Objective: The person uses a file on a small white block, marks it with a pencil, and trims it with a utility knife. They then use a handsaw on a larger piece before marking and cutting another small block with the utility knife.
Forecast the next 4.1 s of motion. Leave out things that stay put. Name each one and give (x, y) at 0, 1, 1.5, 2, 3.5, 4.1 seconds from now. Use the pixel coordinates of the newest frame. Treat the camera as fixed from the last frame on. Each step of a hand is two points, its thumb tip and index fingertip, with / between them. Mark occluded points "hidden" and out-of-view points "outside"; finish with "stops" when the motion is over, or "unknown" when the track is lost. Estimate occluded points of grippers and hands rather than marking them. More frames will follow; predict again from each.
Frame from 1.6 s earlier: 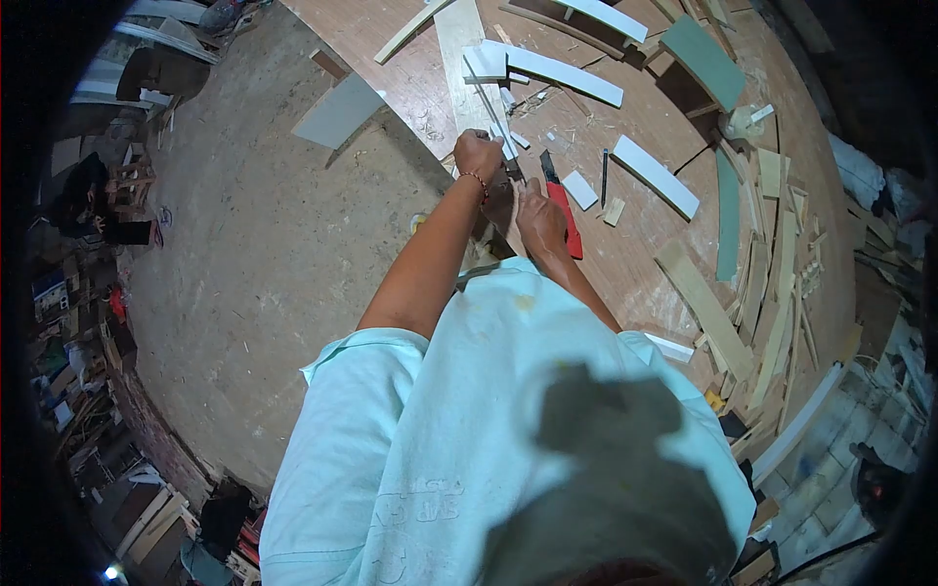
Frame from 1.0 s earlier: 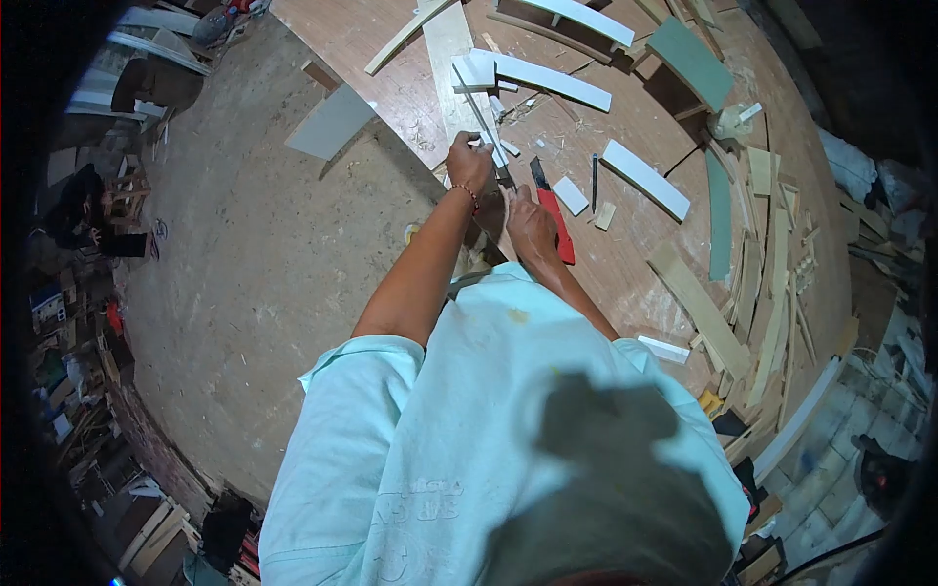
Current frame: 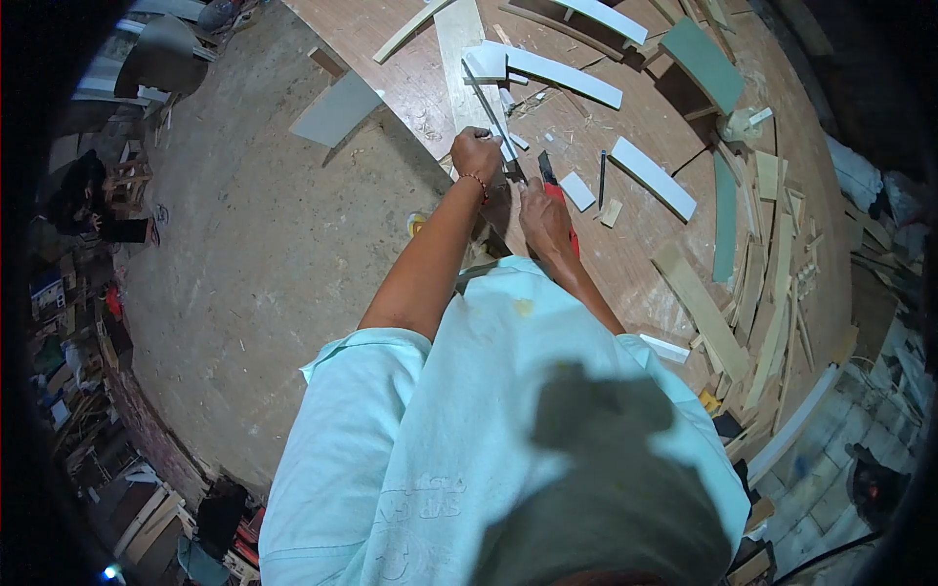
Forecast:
long metal file: (490, 113) (537, 96) (504, 82) (489, 92) (475, 96) (474, 100)
left hand: (500, 139)/(486, 136) (497, 141)/(496, 126) (476, 126)/(474, 99) (489, 124)/(481, 119) (487, 125)/(479, 129) (490, 121)/(483, 130)
right hand: (522, 188)/(532, 193) (534, 169)/(545, 168) (501, 151)/(515, 142) (506, 161)/(518, 163) stops

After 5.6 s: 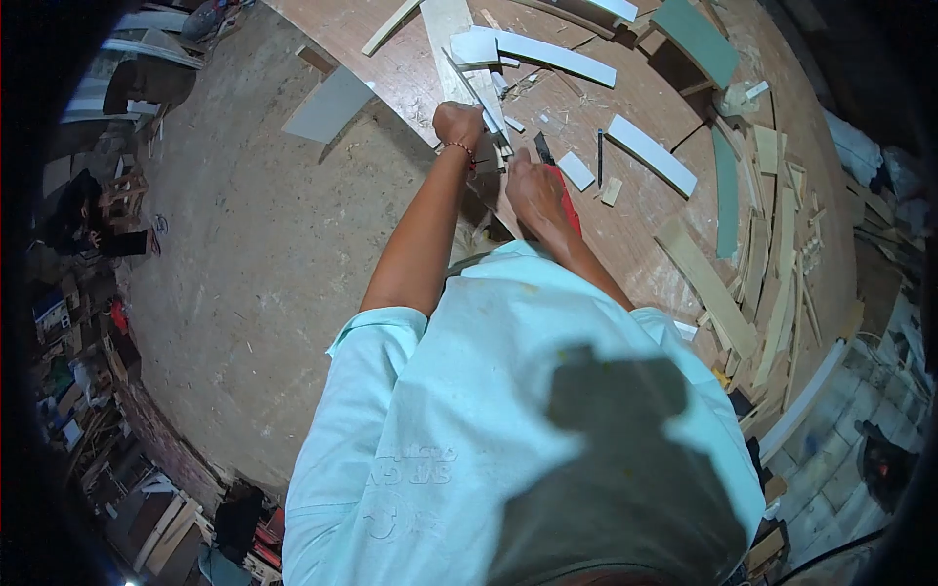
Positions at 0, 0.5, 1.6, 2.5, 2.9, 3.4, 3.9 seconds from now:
long metal file: (473, 97) (475, 94) (472, 87) (495, 84) (478, 83) stops
right hand: (513, 161)/(521, 168) (518, 153)/(522, 156) (507, 141)/(515, 146) (530, 162)/(538, 167) (513, 143)/(519, 146) (511, 143)/(518, 146) (506, 134)/(512, 139)

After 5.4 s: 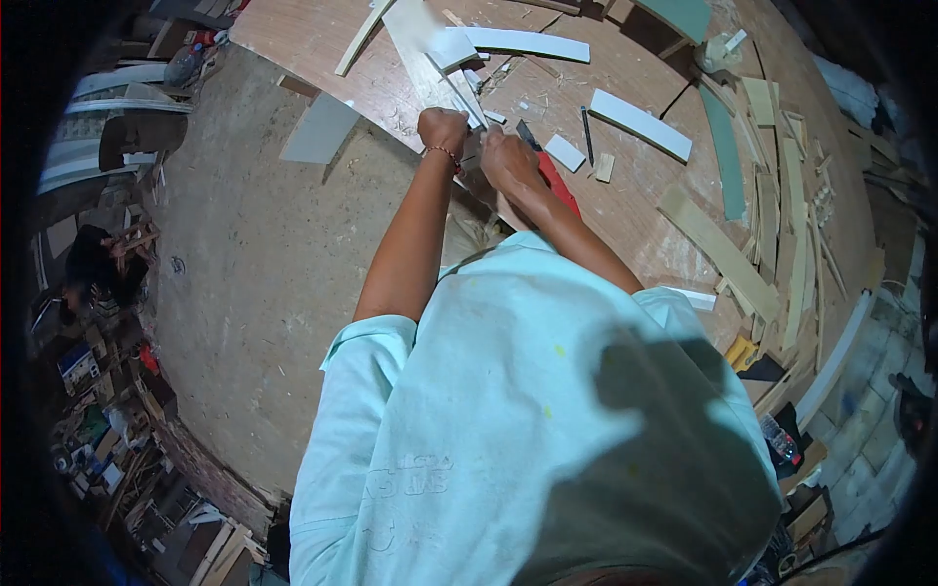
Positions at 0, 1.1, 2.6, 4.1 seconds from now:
long metal file: (454, 91) (453, 86) (454, 67) (460, 73)

